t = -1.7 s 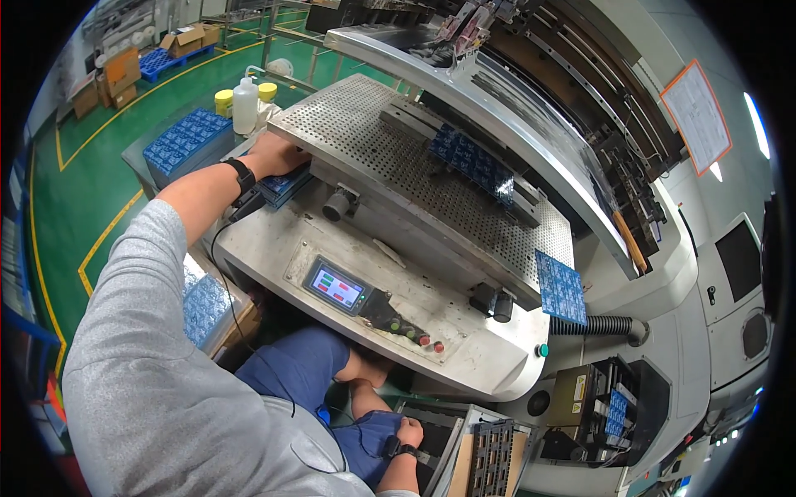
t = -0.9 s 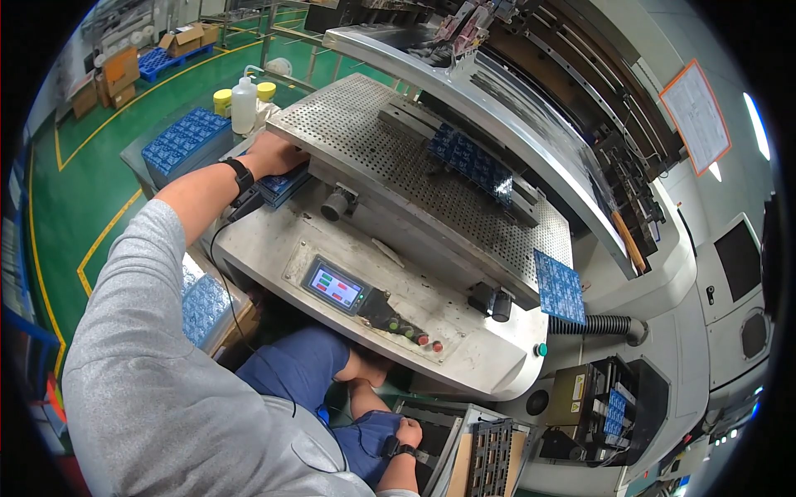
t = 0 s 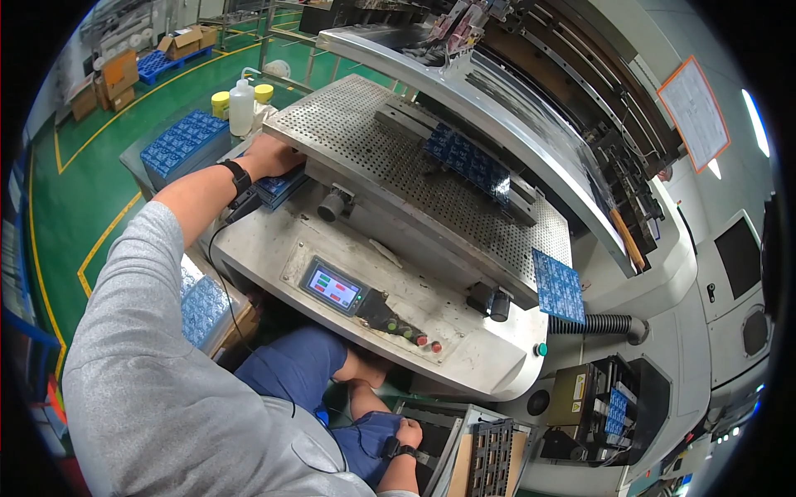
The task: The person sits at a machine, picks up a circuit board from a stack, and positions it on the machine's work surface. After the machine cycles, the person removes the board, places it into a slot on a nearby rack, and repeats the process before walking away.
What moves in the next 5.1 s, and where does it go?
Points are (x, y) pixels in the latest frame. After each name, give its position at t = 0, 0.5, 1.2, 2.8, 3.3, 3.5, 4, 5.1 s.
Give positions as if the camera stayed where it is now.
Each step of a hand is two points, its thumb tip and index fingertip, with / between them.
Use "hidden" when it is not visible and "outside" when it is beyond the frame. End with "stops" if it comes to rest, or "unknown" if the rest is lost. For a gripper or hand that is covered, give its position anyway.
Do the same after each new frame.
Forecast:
left hand: (304, 152)/(305, 135) (304, 151)/(306, 134) (303, 151)/(306, 133) (301, 149)/(304, 133) (302, 149)/(306, 134) (302, 150)/(306, 134) (286, 151)/(298, 135) (283, 155)/(295, 135)

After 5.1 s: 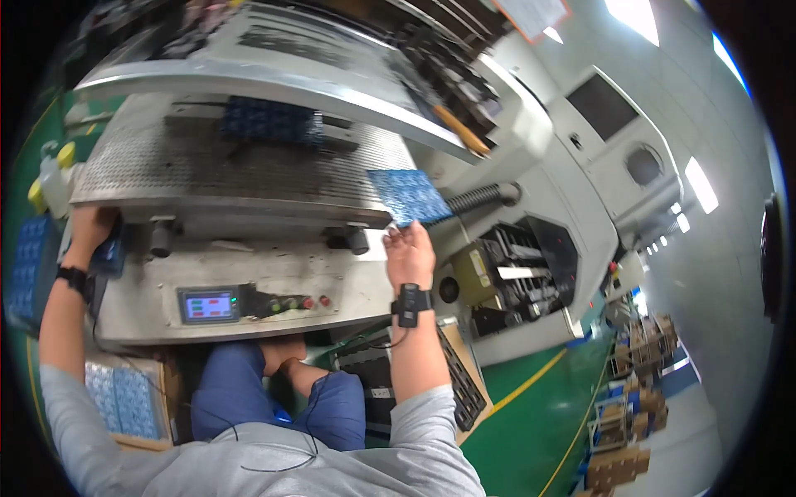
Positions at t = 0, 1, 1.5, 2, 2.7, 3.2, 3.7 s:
blue printed circuit board: (409, 196) (524, 270) (519, 274) (518, 275) (526, 273) stops
left hand: (108, 207)/(109, 181) (90, 205)/(94, 189) (87, 207)/(91, 191) (84, 208)/(87, 193) (81, 209)/(84, 194) (104, 205)/(101, 200) (125, 187)/(117, 166)
right hand: (420, 225)/(411, 225) (523, 289)/(520, 289) (517, 294)/(513, 293) (519, 294)/(515, 294) (529, 295)/(524, 291) (468, 332)/(459, 330) (352, 409)/(354, 407)

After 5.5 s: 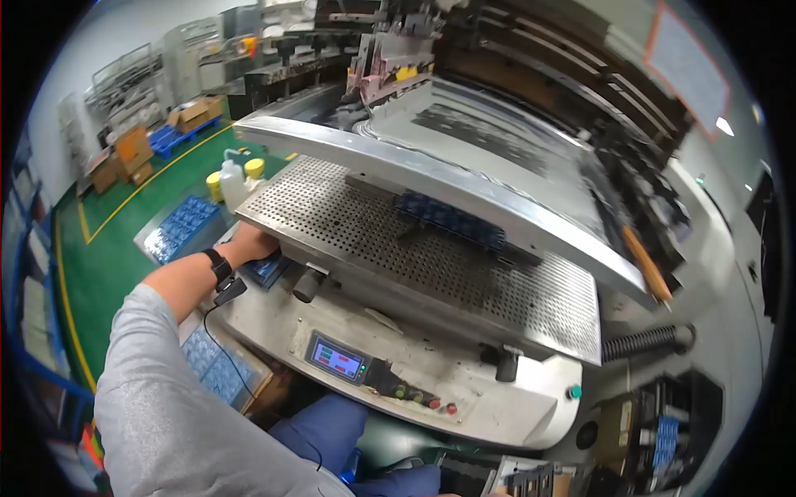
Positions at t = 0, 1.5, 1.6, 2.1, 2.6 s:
left hand: (283, 233)/(293, 220) (276, 261)/(271, 255) (282, 276)/(276, 268) outside outside
right hand: (409, 496)/(419, 496) outside outside unknown

